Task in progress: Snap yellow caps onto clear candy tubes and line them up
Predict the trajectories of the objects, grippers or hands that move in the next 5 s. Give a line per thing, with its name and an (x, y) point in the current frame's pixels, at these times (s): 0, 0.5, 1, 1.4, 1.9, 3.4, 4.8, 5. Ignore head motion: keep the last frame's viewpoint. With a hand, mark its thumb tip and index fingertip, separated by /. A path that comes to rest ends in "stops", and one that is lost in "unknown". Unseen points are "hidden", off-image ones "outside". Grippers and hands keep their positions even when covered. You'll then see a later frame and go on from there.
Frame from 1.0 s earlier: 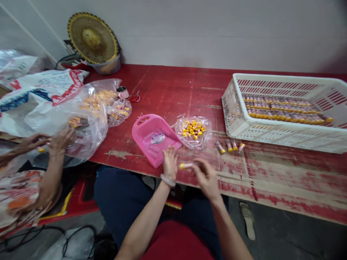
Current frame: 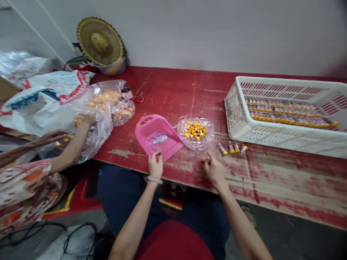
clear candy tube with yellow cap: (208, 159) (215, 154) (223, 150) stops
clear candy tube with yellow cap: hidden hidden (162, 154) (189, 161) (185, 164) (185, 163) (188, 172) (189, 179)
left hand: (161, 156)/(162, 153) (157, 156)/(159, 152) (168, 156)/(166, 151) (187, 166)/(187, 160) (185, 167)/(184, 160) (182, 159)/(178, 158) (185, 166)/(183, 172) (188, 171)/(186, 178)
right hand: (205, 159)/(206, 152) (222, 145)/(229, 140) (200, 136)/(199, 134) (194, 161)/(193, 162) (193, 162)/(190, 161) (189, 164)/(188, 162) (218, 153)/(206, 150) (210, 157)/(192, 155)

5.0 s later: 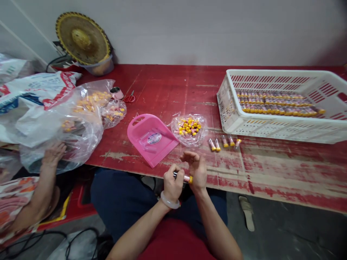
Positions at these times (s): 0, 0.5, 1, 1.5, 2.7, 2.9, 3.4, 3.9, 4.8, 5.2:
clear candy tube with yellow cap: (184, 178) (178, 171) (177, 169) (174, 154) (183, 159) (182, 160) (184, 159) (196, 152) (218, 140) (218, 140)
left hand: (182, 170)/(181, 177) (172, 164)/(173, 172) (172, 160)/(172, 170) (178, 156)/(175, 153) (170, 162)/(169, 156) (169, 162)/(169, 157) (172, 162)/(174, 160) (172, 165)/(174, 162) (182, 164)/(179, 160) (185, 165)/(182, 161)
right hand: (204, 154)/(186, 154) (192, 159)/(188, 161) (182, 170)/(182, 173) (190, 160)/(190, 156) (185, 159)/(185, 151) (184, 160)/(182, 154) (186, 163)/(184, 157) (210, 137)/(215, 129) (189, 155)/(189, 149) (190, 155)/(190, 153)

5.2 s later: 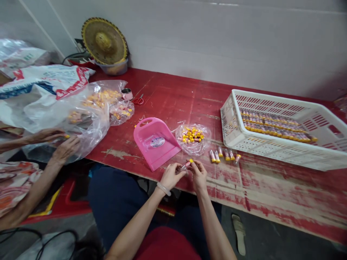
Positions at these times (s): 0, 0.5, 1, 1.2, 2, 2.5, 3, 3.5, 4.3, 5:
clear candy tube with yellow cap: (187, 165) (183, 167) (183, 168) (182, 166) (180, 167) (188, 166) (191, 163) (194, 160) (211, 156) (210, 156)
left hand: (186, 172)/(183, 168) (184, 170)/(183, 166) (182, 164)/(185, 173) (185, 168)/(181, 164) (178, 169)/(180, 168) (182, 172)/(181, 162) (180, 166)/(183, 163) (177, 167)/(180, 161) (174, 169)/(177, 166) (162, 160)/(164, 154)
right hand: (192, 163)/(192, 160) (190, 166)/(188, 164) (189, 166)/(186, 163) (188, 168)/(187, 163) (180, 168)/(178, 164) (195, 159)/(194, 158) (183, 165)/(182, 159) (195, 158)/(200, 153) (206, 160)/(210, 152) (211, 158)/(213, 155)

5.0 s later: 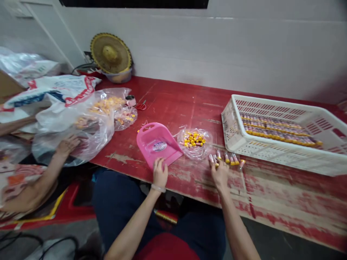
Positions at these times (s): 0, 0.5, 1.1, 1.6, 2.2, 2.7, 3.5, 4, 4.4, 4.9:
clear candy tube with yellow cap: hidden hidden (173, 172) (176, 171) (181, 169) (187, 168) (187, 171) (185, 166) (188, 165) (193, 164)
left hand: (164, 164)/(165, 159) (160, 155)/(160, 150) (175, 175)/(175, 170) (179, 174)/(178, 167) (179, 169)/(177, 163) (186, 172)/(188, 160) (185, 175)/(184, 169) (178, 175)/(179, 170) (169, 168)/(169, 160) (163, 160)/(158, 152)
right hand: (213, 162)/(214, 159) (199, 160)/(200, 158) (203, 146)/(203, 146) (191, 148)/(191, 149) (186, 170)/(182, 169) (191, 170)/(192, 163) (192, 164)/(192, 163) (187, 161)/(188, 172) (184, 163)/(184, 173) (181, 163)/(183, 174)

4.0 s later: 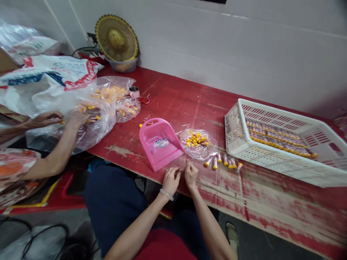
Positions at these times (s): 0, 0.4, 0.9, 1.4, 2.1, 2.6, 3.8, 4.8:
clear candy tube with yellow cap: (188, 165) (191, 165) (195, 164) (199, 163) hidden hidden hidden hidden
clear candy tube with yellow cap: hidden hidden hidden hidden (172, 163) (192, 163) (186, 168) (187, 169)
left hand: (179, 173)/(180, 169) (171, 165)/(171, 157) (165, 156)/(161, 148) (164, 154)/(165, 151) (175, 165)/(170, 156) (179, 163)/(175, 162) (180, 166)/(181, 167) (183, 169)/(183, 167)
right hand: (191, 161)/(189, 171) (187, 162)/(186, 172) (184, 162)/(185, 173) (195, 163)/(199, 162) (198, 144)/(197, 144) (198, 163)/(197, 160) (191, 168)/(190, 167) (193, 169)/(192, 168)

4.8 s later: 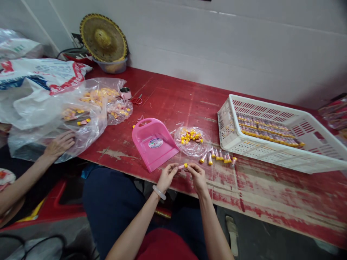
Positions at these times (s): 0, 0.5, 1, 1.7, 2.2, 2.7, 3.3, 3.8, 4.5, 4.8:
clear candy tube with yellow cap: (182, 167) (181, 166) (182, 169) (220, 152) hidden hidden hidden hidden hidden hidden
clear candy tube with yellow cap: hidden hidden hidden hidden hidden hidden (185, 163) (185, 164) (180, 173) (182, 174)
left hand: (178, 167)/(179, 166) (179, 168)/(178, 166) (183, 170)/(183, 175) (175, 169)/(175, 166) (159, 142)/(160, 137) (159, 151)/(158, 144) (176, 165)/(172, 164) (174, 171)/(173, 164) (178, 167)/(183, 177) (182, 173)/(182, 173)
right hand: (188, 167)/(188, 166) (188, 166)/(187, 164) (186, 167)/(184, 167) (218, 150)/(221, 150) (204, 144)/(204, 141) (191, 139)/(190, 140) (189, 163)/(188, 163) (189, 163)/(188, 163) (185, 172)/(183, 168) (185, 173)/(184, 169)

